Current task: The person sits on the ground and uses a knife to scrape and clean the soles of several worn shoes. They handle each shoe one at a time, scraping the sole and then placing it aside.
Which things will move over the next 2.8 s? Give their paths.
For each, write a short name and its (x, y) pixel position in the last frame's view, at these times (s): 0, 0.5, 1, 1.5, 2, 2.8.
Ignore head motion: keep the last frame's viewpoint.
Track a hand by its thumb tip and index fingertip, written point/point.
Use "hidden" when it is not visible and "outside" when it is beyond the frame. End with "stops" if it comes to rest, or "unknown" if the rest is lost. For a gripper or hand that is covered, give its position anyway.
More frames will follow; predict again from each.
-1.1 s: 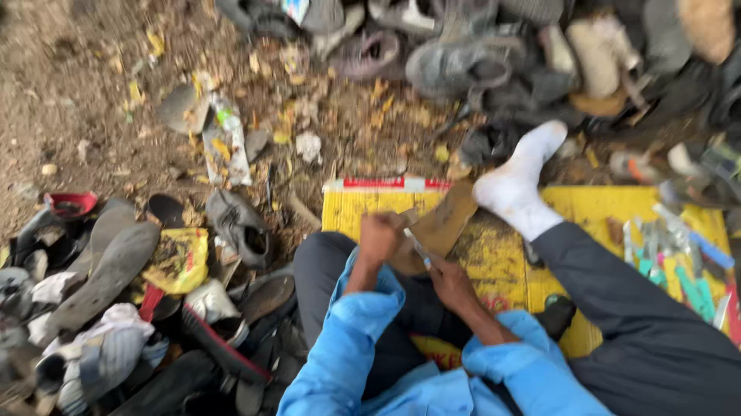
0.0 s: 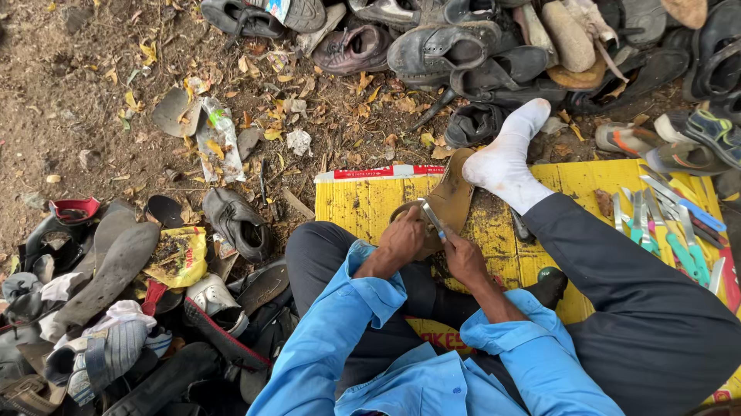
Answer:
knife with blue handle: (434, 222) (442, 243) (437, 239) (441, 221) (438, 228) (482, 215)
left hand: (422, 230)/(417, 234) (420, 230)/(421, 229) (422, 238)/(423, 232) (415, 214)/(406, 224) (406, 210)/(400, 214) (349, 254)/(341, 249)
right hand: (442, 240)/(441, 223) (452, 262)/(450, 242) (450, 258)/(447, 243) (455, 241)/(452, 223) (453, 249)/(446, 237) (458, 228)/(464, 227)

